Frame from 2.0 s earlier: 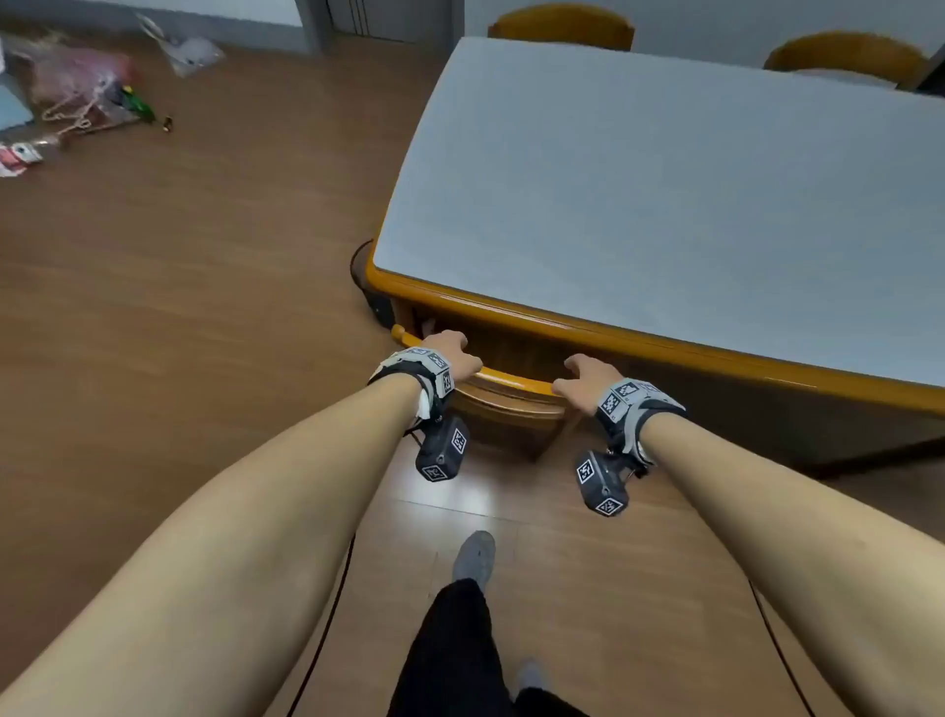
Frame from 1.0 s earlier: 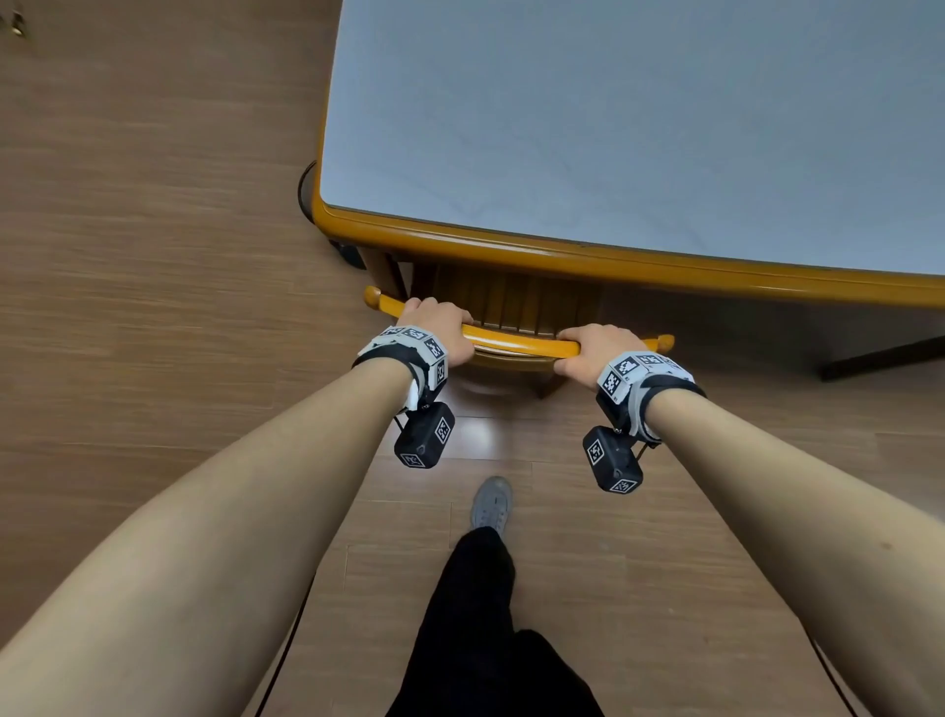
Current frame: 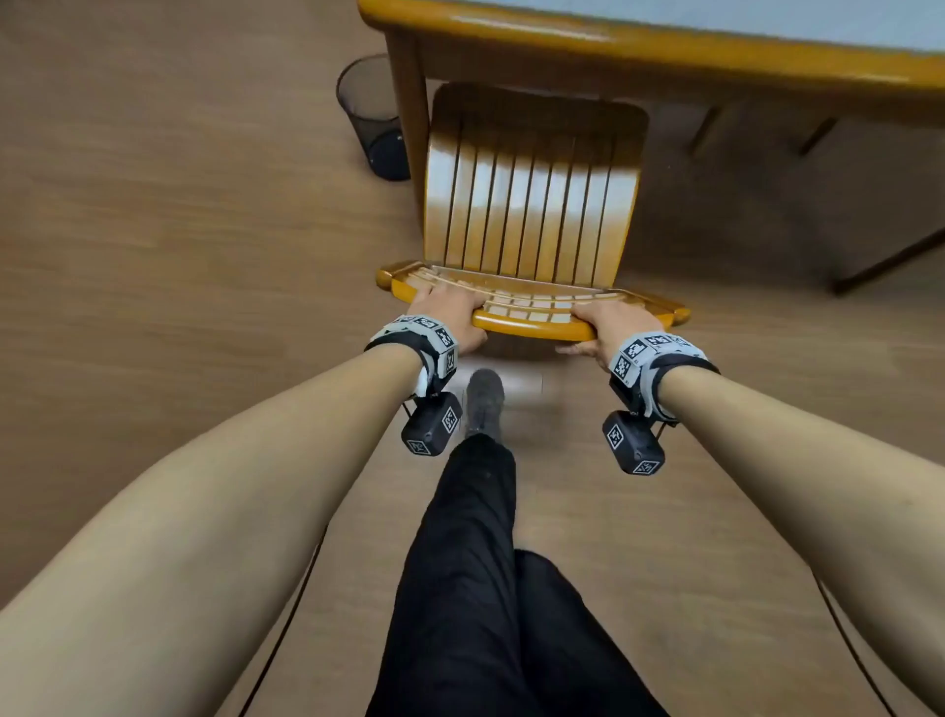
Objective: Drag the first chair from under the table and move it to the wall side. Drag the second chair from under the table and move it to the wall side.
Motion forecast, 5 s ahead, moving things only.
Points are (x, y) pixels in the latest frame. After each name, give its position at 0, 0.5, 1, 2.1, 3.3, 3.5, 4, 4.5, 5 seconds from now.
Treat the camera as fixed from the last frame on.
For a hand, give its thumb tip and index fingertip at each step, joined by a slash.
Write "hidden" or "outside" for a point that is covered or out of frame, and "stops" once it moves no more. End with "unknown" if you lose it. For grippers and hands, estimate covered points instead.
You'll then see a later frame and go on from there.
wooden slatted chair: (529, 237) (525, 420) (546, 632) outside (530, 441) (530, 441) (530, 441) hidden hidden
left hand: (483, 332)/(482, 320) (473, 542)/(472, 507) outside outside outside outside outside outside outside
right hand: (558, 348)/(577, 331) (563, 559)/(577, 534) outside outside outside outside outside outside outside

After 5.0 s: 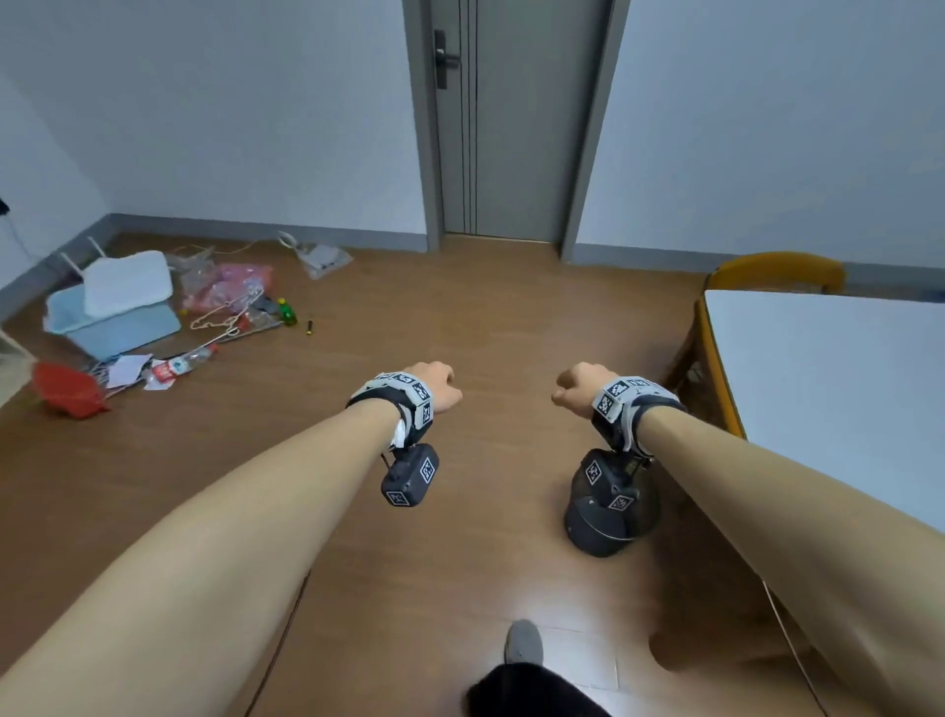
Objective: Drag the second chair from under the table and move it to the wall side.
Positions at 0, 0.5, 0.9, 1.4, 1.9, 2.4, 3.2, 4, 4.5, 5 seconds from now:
wooden slatted chair: (775, 276) (775, 276) (775, 276) (775, 276) (775, 276) (775, 276) (778, 277) (768, 260) (736, 235) (680, 208)
left hand: (454, 394)/(449, 378) (523, 240)/(518, 240) (588, 197)/(586, 199) (706, 178)/(709, 184) (812, 166)/(816, 174) (867, 216)/(875, 231) (787, 263)/(792, 278) (764, 248)/(771, 261) (708, 225)/(719, 236) (651, 202)/(662, 212)
right hand: (555, 399)/(564, 399) (591, 250)/(596, 252) (646, 224)/(654, 231) (752, 206)/(762, 217) (833, 200)/(841, 213) (837, 233)/(841, 251) (749, 258)/(752, 277) (734, 247)/(731, 260) (687, 235)/(689, 242) (635, 212)/(644, 222)

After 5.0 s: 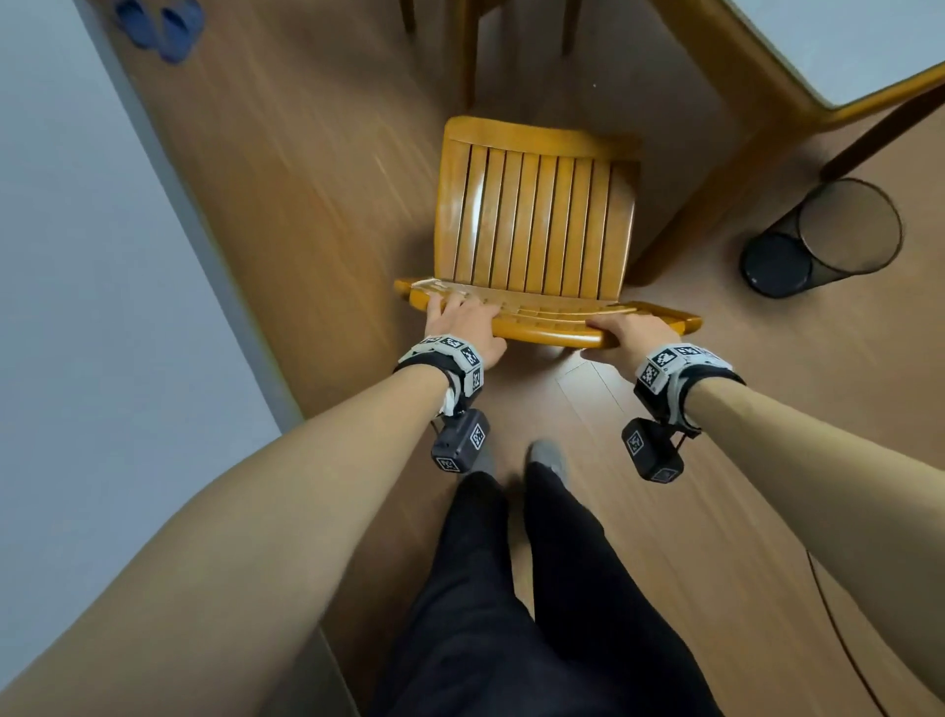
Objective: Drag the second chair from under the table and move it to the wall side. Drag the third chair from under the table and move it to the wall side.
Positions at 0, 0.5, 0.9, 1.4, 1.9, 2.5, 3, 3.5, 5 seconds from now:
wooden slatted chair: (534, 251) (532, 356) (544, 446) (582, 524) (607, 558) (599, 552) (604, 544) (523, 427) (523, 427)
left hand: (503, 341)/(497, 309) (554, 528)/(535, 494) (641, 675)/(605, 628) outside outside outside outside (897, 584)/(837, 559) outside
right hand: (583, 353)/(585, 326) (645, 518)/(638, 496) (726, 635)/(702, 600) outside/(773, 710) outside (856, 712)/(819, 686) (883, 697)/(854, 674) outside/(910, 458) outside

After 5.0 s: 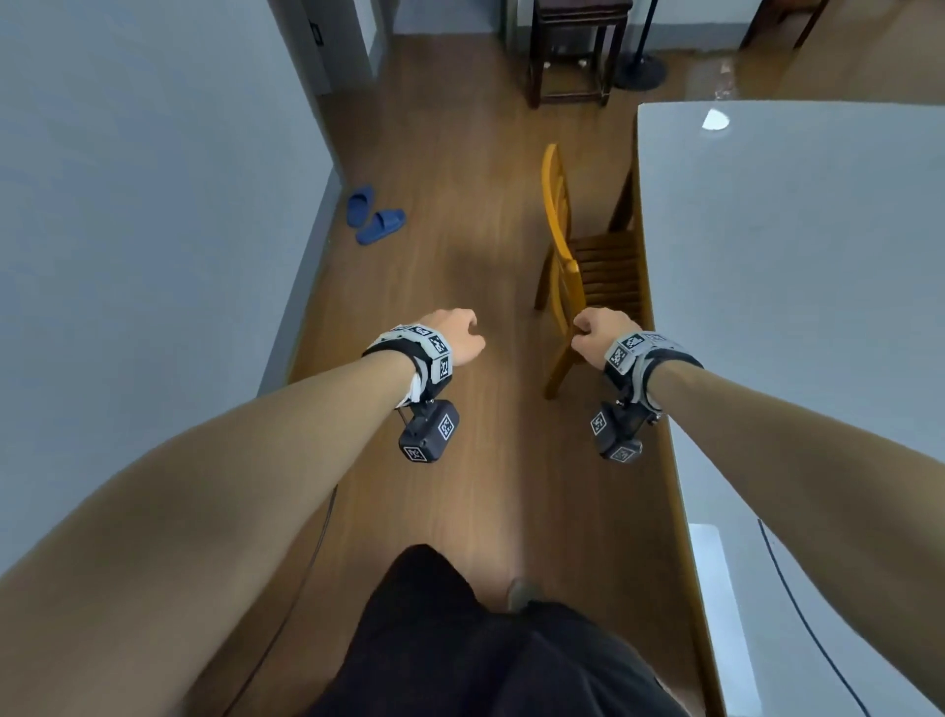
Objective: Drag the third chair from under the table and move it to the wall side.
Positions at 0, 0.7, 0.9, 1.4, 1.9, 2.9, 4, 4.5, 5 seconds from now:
wooden slatted chair: (588, 269) (588, 269) (588, 269) (596, 307) (598, 320) (575, 332) (494, 309) (470, 287) (457, 254)
left hand: (476, 337)/(472, 318) (513, 171)/(522, 170) (534, 161)/(542, 162) (557, 162)/(571, 168) (533, 176)/(553, 181) (510, 166)/(511, 170) (480, 116)/(483, 114) (501, 101)/(504, 112) (519, 81)/(517, 97)
right hand: (576, 339)/(575, 320) (548, 225)/(560, 225) (560, 214)/(572, 218) (535, 207)/(547, 220) (538, 208)/(540, 221) (491, 192)/(490, 206) (443, 134)/(442, 135) (465, 104)/(464, 117) (482, 83)/(477, 95)

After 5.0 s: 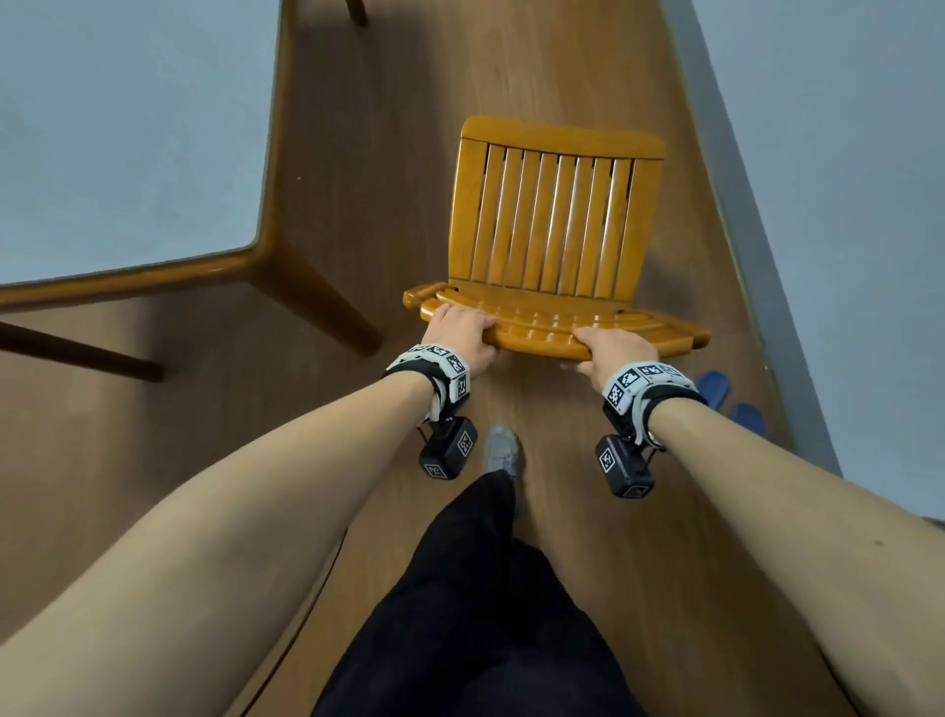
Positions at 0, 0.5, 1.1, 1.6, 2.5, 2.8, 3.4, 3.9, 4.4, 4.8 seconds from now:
wooden slatted chair: (549, 248) (547, 348) (513, 402) (522, 397) (624, 304) (647, 221) (672, 120) (770, 107) (812, 104) (764, 120)
left hand: (494, 343)/(494, 322) (477, 415)/(480, 401) (428, 448)/(433, 442) (440, 432)/(450, 417) (565, 259)/(576, 255) (639, 157)/(638, 151) (661, 59)/(663, 61) (726, 57)/(725, 73) (739, 73)/(737, 84) (680, 92)/(694, 105)
right hand: (578, 361)/(580, 337) (551, 447)/(563, 438) (499, 506)/(512, 493) (503, 507)/(508, 500) (656, 341)/(670, 347) (718, 248)/(747, 239) (686, 166)/(694, 177) (741, 164)/(745, 173) (757, 172)/(757, 177) (696, 190)/(695, 186)

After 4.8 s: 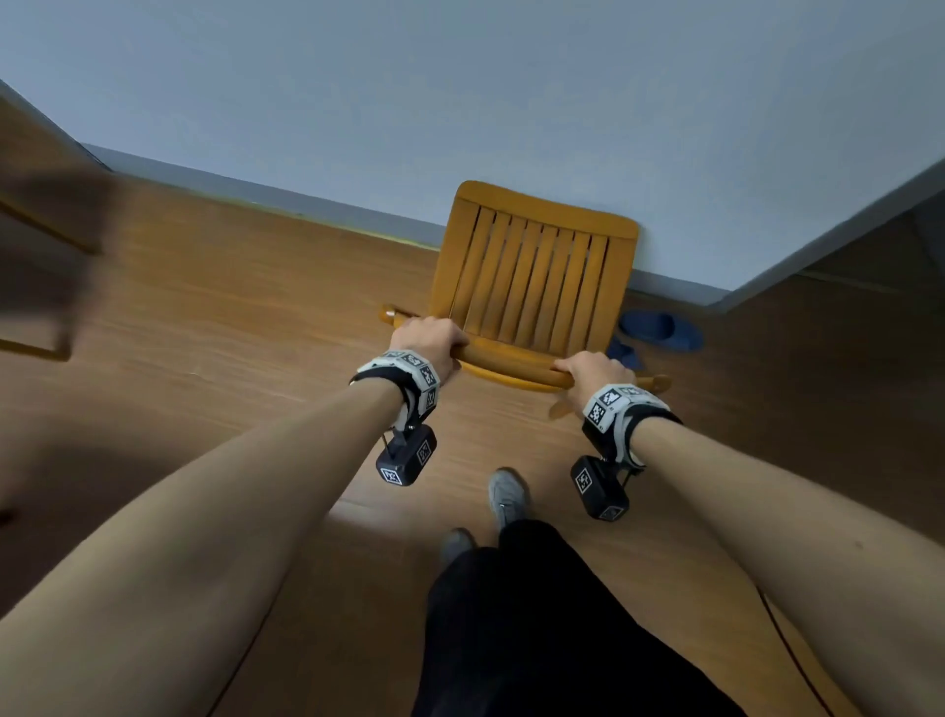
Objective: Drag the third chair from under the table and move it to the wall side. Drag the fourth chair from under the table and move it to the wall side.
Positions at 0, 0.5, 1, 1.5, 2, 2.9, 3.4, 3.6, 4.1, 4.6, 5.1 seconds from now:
wooden slatted chair: (529, 303) (528, 326) (525, 294) stops
left hand: (457, 354)/(470, 342) (447, 362)/(450, 329) (258, 312)/(236, 275) outside outside outside outside outside outside outside outside
right hand: (564, 388)/(553, 381) (564, 390)/(562, 360) (431, 279)/(408, 253) (143, 280)/(118, 265) outside outside outside outside outside outside outside

